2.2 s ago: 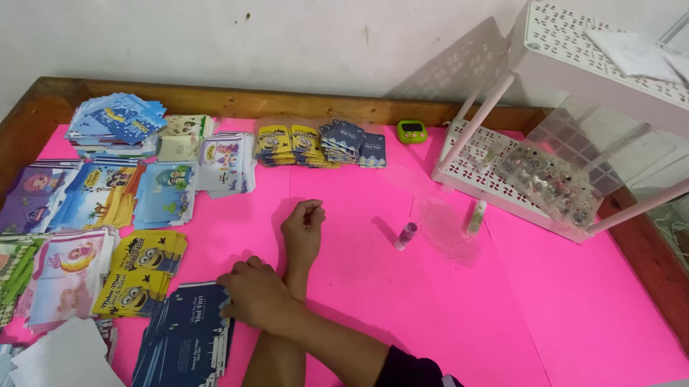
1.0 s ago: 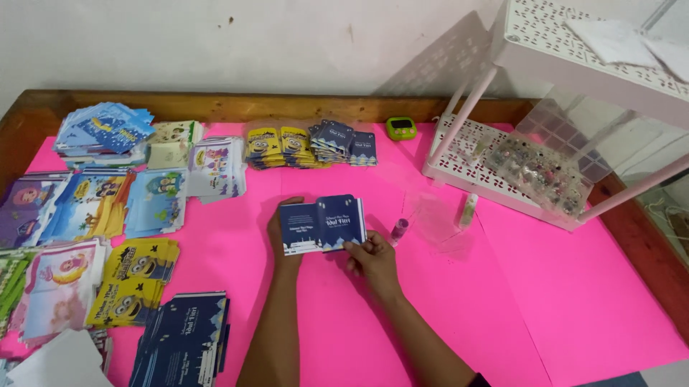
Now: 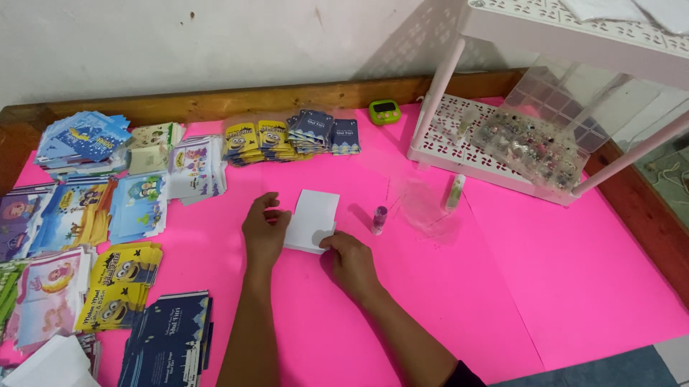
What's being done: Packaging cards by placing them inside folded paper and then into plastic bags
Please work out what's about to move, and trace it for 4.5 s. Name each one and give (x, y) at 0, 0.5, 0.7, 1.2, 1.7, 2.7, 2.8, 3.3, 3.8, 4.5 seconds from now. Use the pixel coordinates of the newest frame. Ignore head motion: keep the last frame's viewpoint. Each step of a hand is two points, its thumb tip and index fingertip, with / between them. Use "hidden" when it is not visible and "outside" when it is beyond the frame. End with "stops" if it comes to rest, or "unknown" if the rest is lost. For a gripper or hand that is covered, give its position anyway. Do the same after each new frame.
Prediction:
purple glue stick: (379, 219) (379, 219) (379, 219) (379, 219) (381, 211) (354, 223) (350, 225) (328, 233) (318, 242) (303, 253)
left hand: (285, 215)/(274, 196) (293, 220)/(290, 207) (300, 225)/(299, 212) (306, 228)/(306, 214) (304, 229)/(302, 224) (309, 247)/(312, 224) (317, 247)/(320, 223) (305, 251)/(300, 205) (297, 247)/(297, 204) (298, 247)/(301, 206)
right hand: (333, 252)/(321, 245) (430, 202)/(428, 202) (422, 214)/(423, 204) (373, 234)/(377, 221) (370, 223)/(376, 216) (358, 225)/(367, 209) (352, 227)/(366, 209) (328, 236)/(340, 215) (319, 246)/(327, 226) (306, 259)/(300, 240)

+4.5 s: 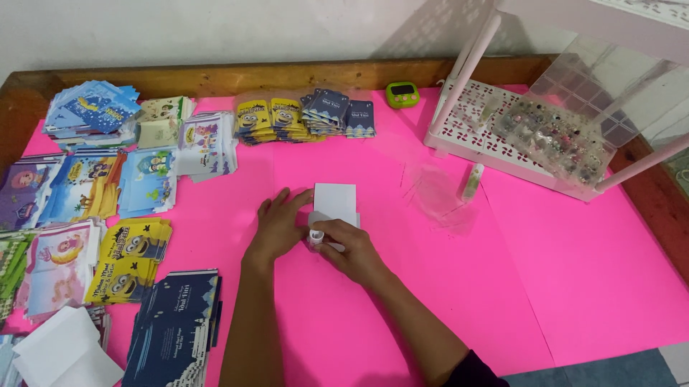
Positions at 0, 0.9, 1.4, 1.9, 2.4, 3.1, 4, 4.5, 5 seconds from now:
purple glue stick: (315, 239) (358, 234) (369, 206) (362, 211) (362, 223) (381, 216) (396, 194) (395, 200) (394, 200)
left hand: (309, 232)/(313, 191) (311, 233)/(314, 198) (307, 232)/(313, 200) (308, 232)/(314, 200) (309, 232)/(313, 199) (310, 228)/(314, 199) (337, 257)/(339, 228) (336, 241)/(337, 239) (333, 232)/(338, 232)
right hand: (317, 245)/(312, 225) (359, 244)/(352, 220) (367, 214)/(374, 195) (361, 217)/(365, 196) (362, 233)/(361, 208) (383, 225)/(384, 197) (390, 206)/(404, 181) (389, 210)/(398, 189) (407, 209)/(408, 193)

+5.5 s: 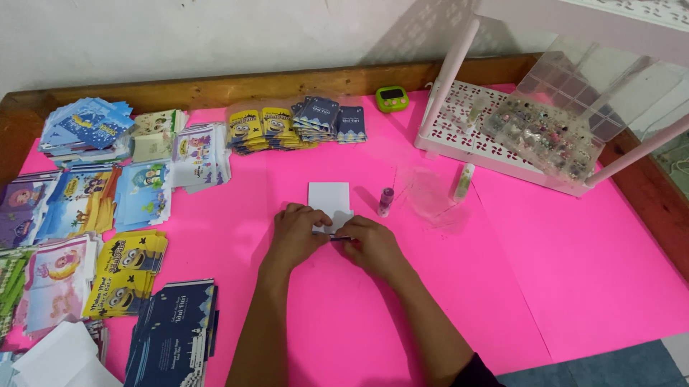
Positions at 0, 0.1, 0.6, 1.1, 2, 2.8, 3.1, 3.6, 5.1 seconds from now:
left hand: (325, 238)/(328, 227) (326, 236)/(328, 225) (317, 236)/(320, 221) (304, 219)/(303, 204) (319, 244)/(317, 206) (322, 245)/(318, 208) (336, 242)/(320, 204) (320, 242)/(313, 203) (306, 222)/(320, 211)
right hand: (345, 242)/(336, 237) (344, 245)/(337, 239) (346, 243)/(340, 239) (339, 255)/(327, 235) (334, 242)/(330, 242) (341, 235)/(334, 232) (343, 234)/(336, 230) (346, 237)/(336, 232) (332, 242)/(362, 213)

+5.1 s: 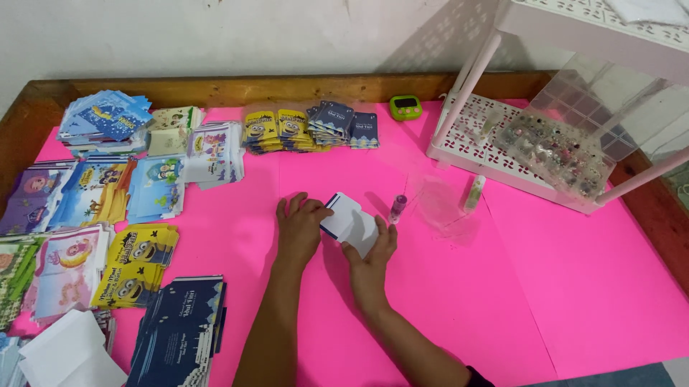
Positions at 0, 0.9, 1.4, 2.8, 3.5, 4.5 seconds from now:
navy Idul Fitri paper envelope: (350, 223) (344, 221) (347, 217) (346, 218) (340, 229) (336, 217)
left hand: (316, 224)/(330, 214) (323, 220)/(330, 211) (325, 224)/(331, 207) (335, 214)/(331, 207) (335, 215)/(339, 214) (321, 200)/(324, 202)
right hand: (344, 246)/(374, 218) (350, 249)/(340, 233) (337, 253)/(330, 241) (361, 235)/(365, 218) (363, 223)/(355, 224) (348, 232)/(359, 214)

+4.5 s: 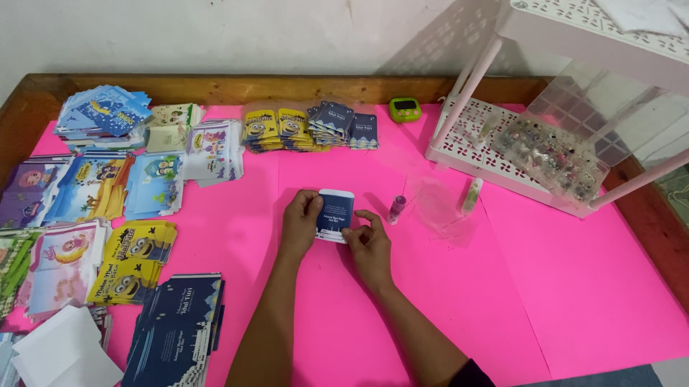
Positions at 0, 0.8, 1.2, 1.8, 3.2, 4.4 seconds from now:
navy Idul Fitri paper envelope: (334, 216) (327, 208) (341, 211) (336, 201) (335, 196) (321, 191)
left hand: (320, 198)/(323, 200) (306, 194)/(307, 193) (326, 201)/(317, 189) (324, 200)/(317, 195) (317, 199)/(318, 198) (318, 205)/(326, 200)
right hand: (346, 231)/(357, 213) (332, 237)/(352, 213) (354, 225)/(355, 221) (351, 225)/(367, 203) (366, 228)/(367, 228) (351, 237)/(353, 230)

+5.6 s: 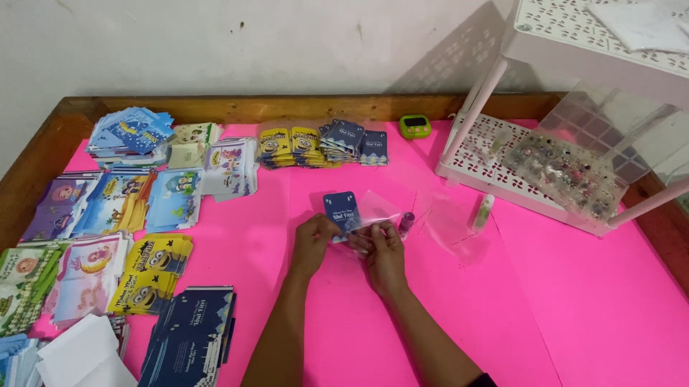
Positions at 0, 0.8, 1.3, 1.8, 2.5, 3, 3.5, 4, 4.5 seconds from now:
navy Idul Fitri paper envelope: (342, 215) (343, 213) (330, 206) (347, 228) (358, 225) (325, 202) (312, 201) (280, 216) (303, 212)
clear plastic bag: (374, 218) (372, 228) (362, 227) (308, 235) (341, 261) (347, 258) (361, 238) (357, 237) (354, 240)
left hand: (335, 225)/(340, 233) (346, 234)/(342, 233) (327, 222)/(327, 228) (335, 238)/(332, 233) (349, 246)/(344, 241) (308, 211)/(314, 207) (305, 211)/(306, 203) (286, 212)/(301, 201) (297, 204)/(296, 203)
right hand: (373, 226)/(373, 227) (354, 233)/(367, 235) (364, 245)/(356, 222) (375, 226)/(351, 252) (343, 250)/(337, 244) (346, 244)/(343, 244) (365, 225)/(366, 223) (358, 229)/(358, 226) (357, 230)/(357, 225)

